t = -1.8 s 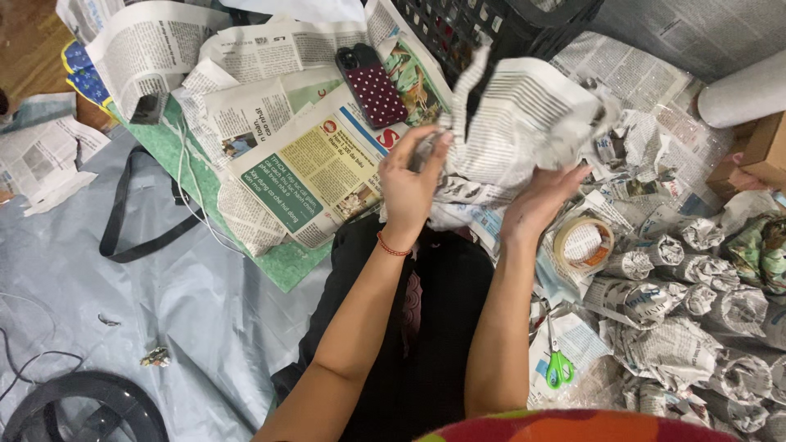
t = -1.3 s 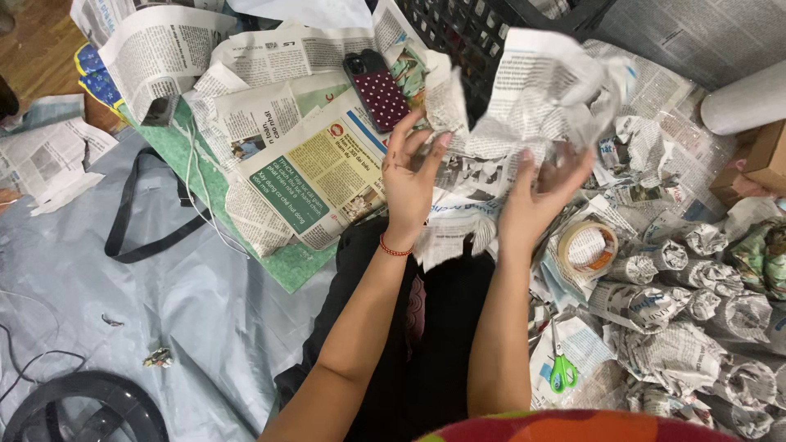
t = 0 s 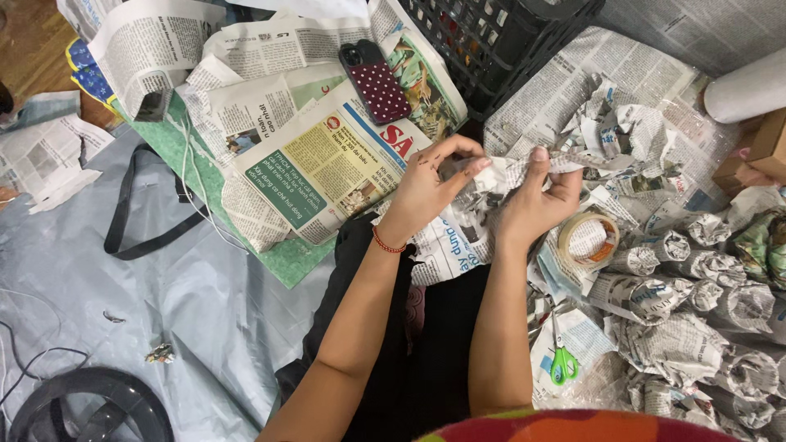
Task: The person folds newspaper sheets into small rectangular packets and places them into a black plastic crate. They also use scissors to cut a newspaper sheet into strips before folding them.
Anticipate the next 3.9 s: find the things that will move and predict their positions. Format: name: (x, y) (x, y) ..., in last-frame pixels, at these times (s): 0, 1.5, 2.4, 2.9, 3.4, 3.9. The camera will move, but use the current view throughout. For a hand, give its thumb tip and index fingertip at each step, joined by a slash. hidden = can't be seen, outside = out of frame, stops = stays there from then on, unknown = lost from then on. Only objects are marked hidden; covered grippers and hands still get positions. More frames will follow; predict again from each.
newspaper sheet with blue headline: (479, 209) (514, 136) (568, 330) (584, 316) (533, 276) (572, 236)
green-handled scissors: (560, 356) (560, 356) (560, 356) (569, 367) (586, 381) (649, 346)
left hand: (488, 171)/(485, 155) (452, 145)/(383, 100) (557, 341)/(573, 312) (569, 315)/(573, 309) (515, 292)/(525, 301) (486, 234)/(499, 248)
right hand: (542, 149)/(543, 154) (565, 170)/(568, 152) (536, 367)/(552, 369) (550, 378)/(564, 370) (584, 407)/(558, 364) (616, 306)/(628, 333)

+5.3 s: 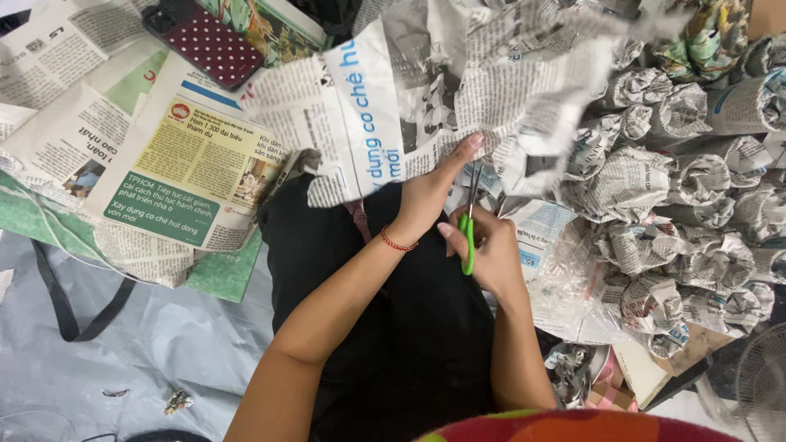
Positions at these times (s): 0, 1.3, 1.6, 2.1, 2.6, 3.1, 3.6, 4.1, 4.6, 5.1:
newspaper sheet with blue headline: (424, 104) (422, 96) (424, 96) (422, 104) (431, 92) (433, 100) (434, 102) (437, 91) (379, 70) (387, 51)
green-handled scissors: (468, 223) (500, 186) (507, 180) (509, 176) (515, 171) (522, 167) (534, 155) (534, 145) (573, 119) outside
ragged newspaper strip: hidden hidden hidden hidden hidden hidden (589, 95) (589, 95) (565, 89) hidden
left hand: (461, 164)/(475, 139) (470, 182)/(491, 168) (476, 181)/(480, 176) (459, 195)/(481, 175) (472, 176)/(471, 187) (471, 188)/(470, 193) (474, 187)/(478, 187) (467, 168)/(465, 182) (440, 134)/(443, 141) (435, 128)/(434, 142)
right hand: (441, 228)/(452, 232) (474, 192)/(475, 197) (481, 182)/(478, 188) (481, 177)/(482, 185) (486, 170)/(489, 187) (495, 160)/(495, 181) (513, 145)/(507, 168) (514, 129)/(500, 158) (538, 107)/(576, 113) outside

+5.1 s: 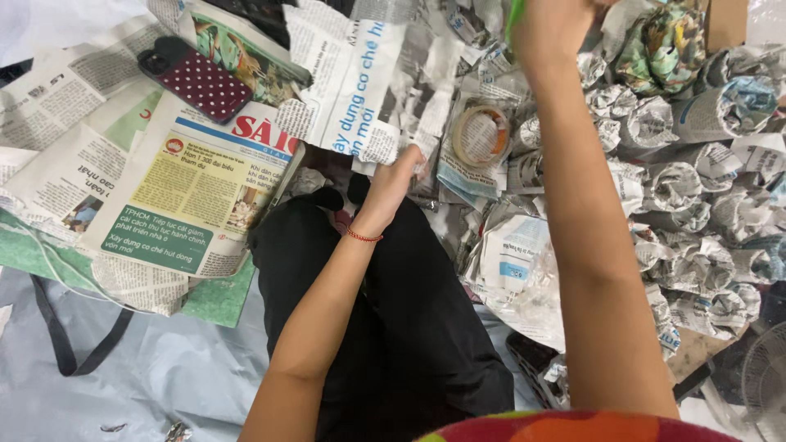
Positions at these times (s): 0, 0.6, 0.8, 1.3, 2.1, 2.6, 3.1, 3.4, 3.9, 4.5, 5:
newspaper sheet with blue headline: (368, 83) (448, 128) (480, 140) (507, 181) (505, 241) (502, 240) (495, 236) (490, 222) (497, 250) (512, 255) (506, 245)
green-handled scissors: (516, 15) (557, 133) (568, 171) (597, 204) (559, 315) (584, 304) stops
left hand: (418, 152)/(418, 164) (450, 209)/(455, 194) (438, 182)/(438, 155) (432, 188)/(453, 176) (470, 206)/(475, 168) (469, 204)/(479, 170) (467, 229)/(483, 172) (467, 220)/(473, 172) (458, 228)/(484, 218) (498, 247)/(514, 202) (481, 270)/(498, 254)
right hand: (519, 9)/(532, 6) (506, 133)/(531, 121) (509, 161)/(540, 160) (534, 191)/(569, 188) (540, 321)/(567, 310) (553, 276)/(585, 256) (497, 252)/(515, 223) (510, 242)/(508, 235) (511, 246)/(509, 230) (507, 300)/(506, 264) (497, 284)/(503, 270)

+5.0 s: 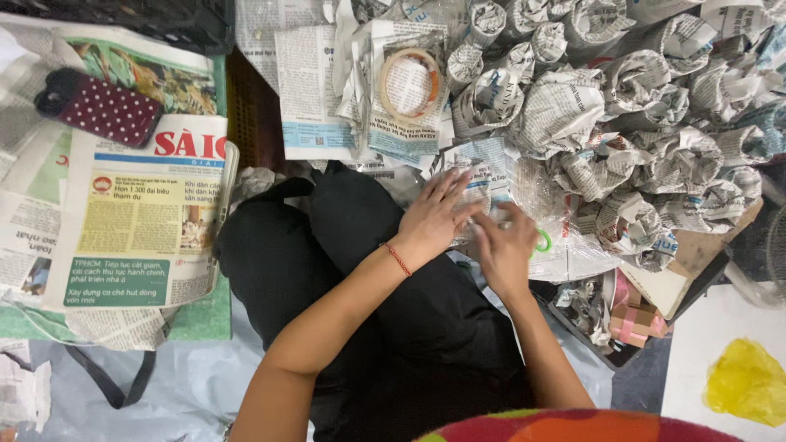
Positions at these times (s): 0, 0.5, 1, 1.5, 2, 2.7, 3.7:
newspaper sheet with blue headline: (476, 190) (480, 190) (459, 205) (459, 205) hidden hidden hidden
green-handled scissors: (540, 239) (549, 231) (483, 200) (450, 254) hidden hidden hidden
left hand: (464, 220)/(477, 200) (465, 228)/(481, 212) (471, 223)/(473, 206) (132, 2)/outside outside outside outside
right hand: (480, 231)/(485, 216) (537, 233)/(557, 226) (479, 206)/(494, 186) (260, 12)/outside outside outside outside

